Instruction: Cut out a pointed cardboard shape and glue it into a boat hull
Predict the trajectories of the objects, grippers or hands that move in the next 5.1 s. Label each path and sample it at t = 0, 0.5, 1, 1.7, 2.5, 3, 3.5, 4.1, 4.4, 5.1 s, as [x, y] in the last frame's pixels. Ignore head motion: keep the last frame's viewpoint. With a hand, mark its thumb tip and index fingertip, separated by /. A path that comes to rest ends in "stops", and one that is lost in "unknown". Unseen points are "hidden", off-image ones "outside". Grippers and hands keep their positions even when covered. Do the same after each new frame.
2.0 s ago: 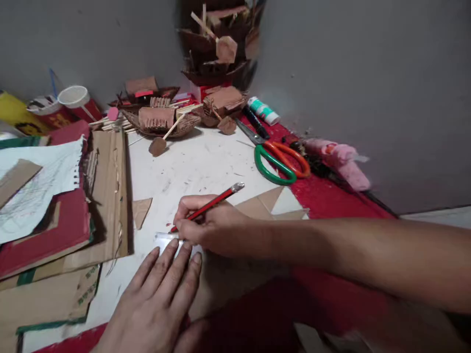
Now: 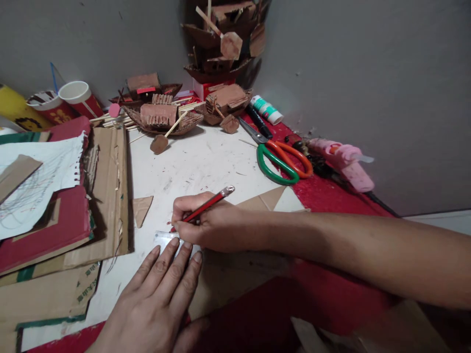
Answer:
red and black pencil: [204, 207] [209, 213] [212, 208] [221, 210] [235, 215] [247, 215] [252, 216] [313, 258] [285, 269] [317, 249]
clear plastic ruler: [202, 250] [204, 250] [205, 250] [209, 251] [212, 250] [213, 250] [213, 250] [210, 258] stops
left hand: [197, 310]/[202, 259] [197, 309]/[201, 261] [194, 308]/[202, 259] [197, 308]/[203, 258] [201, 309]/[203, 258] [199, 310]/[203, 259] [197, 308]/[202, 257] [196, 311]/[201, 269] [198, 309]/[199, 271] [197, 301]/[203, 267]
right hand: [183, 226]/[182, 232] [188, 233]/[191, 237] [197, 230]/[200, 237] [210, 232]/[216, 238] [217, 236]/[222, 243] [228, 236]/[232, 245] [230, 237]/[236, 245] [252, 242]/[235, 234] [248, 243]/[227, 234] [244, 241]/[219, 226]

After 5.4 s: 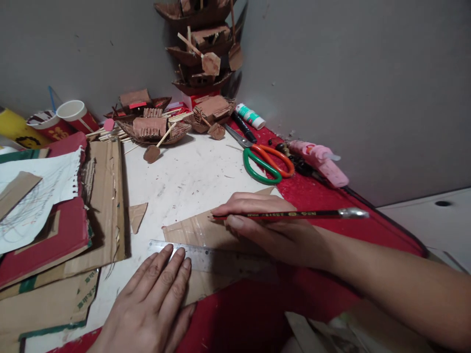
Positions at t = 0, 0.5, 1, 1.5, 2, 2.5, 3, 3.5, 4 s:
red and black pencil: [283, 215] [265, 239] [262, 240] [261, 240] [262, 211] [235, 232] [268, 221] [286, 209] [272, 161]
clear plastic ruler: [205, 258] [209, 263] [204, 259] [196, 259] [178, 220] [149, 205] [144, 208] [147, 211] [175, 204]
cardboard sheet with pointed cuts: [228, 245] [228, 245] [228, 245] [228, 245] [228, 245] [229, 240] [246, 260] [209, 254] [209, 254]
left hand: [191, 300]/[197, 268] [174, 282]/[174, 245] [177, 289]/[176, 260] [174, 290]/[179, 293] [148, 267]/[151, 256] [131, 249]/[132, 237] [127, 253]/[130, 238] [132, 254]/[127, 228] [181, 236]/[162, 211]
right hand: [231, 220]/[213, 219] [227, 225]/[209, 221] [228, 226]/[208, 216] [227, 231]/[212, 220] [228, 205]/[218, 188] [227, 269]/[207, 205] [230, 225]/[233, 220] [256, 199]/[244, 188] [243, 155]/[224, 166]

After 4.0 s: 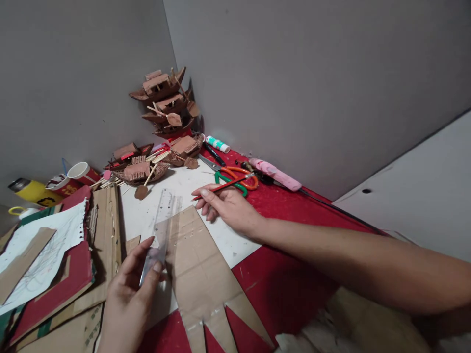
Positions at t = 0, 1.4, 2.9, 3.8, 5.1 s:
red and black pencil: [223, 187] [223, 204] [230, 194] [223, 205] [202, 206]
clear plastic ruler: [160, 233] [195, 247] stops
left hand: [163, 259]/[151, 242] [191, 274]/[190, 236] [188, 272]/[194, 236] [189, 273]/[194, 235] [193, 275]/[194, 238]
right hand: [199, 188]/[192, 197] [201, 203]/[194, 204] [206, 196]/[198, 207] [204, 204]/[191, 204] [189, 211]/[184, 215]

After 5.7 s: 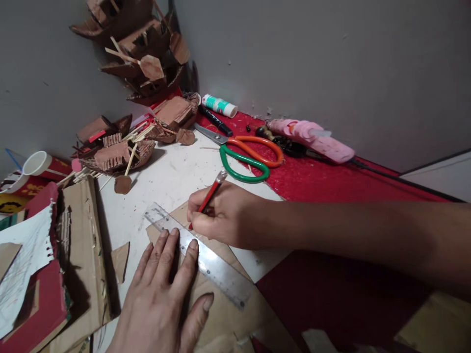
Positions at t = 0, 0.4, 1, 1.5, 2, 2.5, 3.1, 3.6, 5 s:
red and black pencil: [208, 199] [212, 200] [221, 193] [209, 201] [205, 202] [205, 204] [210, 199] [217, 198] [213, 212]
clear plastic ruler: [197, 252] [198, 252] [196, 254] [197, 253] [196, 253] [197, 253] [197, 253] [197, 252] [189, 262]
left hand: [198, 293]/[196, 246] [199, 294]/[196, 246] [198, 292]/[194, 249] [198, 292]/[197, 247] [197, 292]/[195, 247] [198, 293]/[196, 246] [199, 295]/[194, 247] [199, 293]/[195, 245] [200, 296]/[186, 255]
right hand: [197, 218]/[198, 232] [203, 224]/[210, 233] [197, 211]/[185, 212] [191, 211]/[180, 214] [188, 212]/[178, 216] [188, 212]/[178, 220] [199, 217]/[193, 227] [208, 220]/[204, 235] [196, 216]/[177, 208]

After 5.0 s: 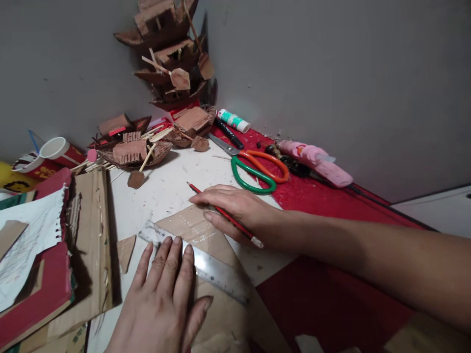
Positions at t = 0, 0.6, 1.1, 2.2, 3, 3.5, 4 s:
red and black pencil: [224, 214] [219, 219] stops
clear plastic ruler: [195, 259] [188, 254] [173, 263] [176, 270] stops
left hand: [202, 293]/[193, 252] [187, 284]/[181, 262] [177, 278]/[174, 259] [181, 268]/[169, 236] [172, 254]/[178, 222] stops
right hand: [208, 216]/[190, 206] [206, 226]/[189, 210] [205, 224]/[190, 211] [207, 228]/[197, 223] [206, 226]/[194, 219] stops

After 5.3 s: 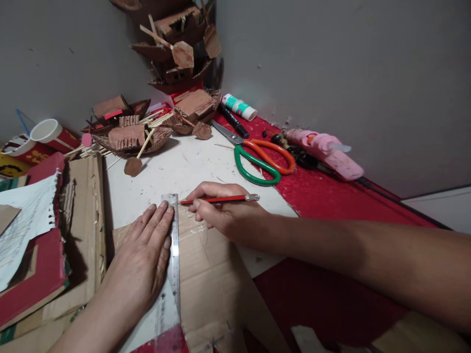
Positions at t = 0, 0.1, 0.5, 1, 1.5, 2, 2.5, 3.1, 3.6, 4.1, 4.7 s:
red and black pencil: [219, 199] [219, 200] [219, 200] [219, 199] [219, 203] [218, 209] [226, 199] [224, 197] [221, 197] [220, 208] [227, 213]
right hand: [195, 205]/[185, 206] [195, 205]/[186, 206] [195, 204]/[185, 206] [195, 204]/[186, 206] [197, 215]/[190, 222] [197, 224]/[192, 232] [199, 214]/[195, 221] [197, 203]/[190, 206] [195, 202]/[189, 206] [200, 219]/[195, 231] [199, 223]/[190, 232]

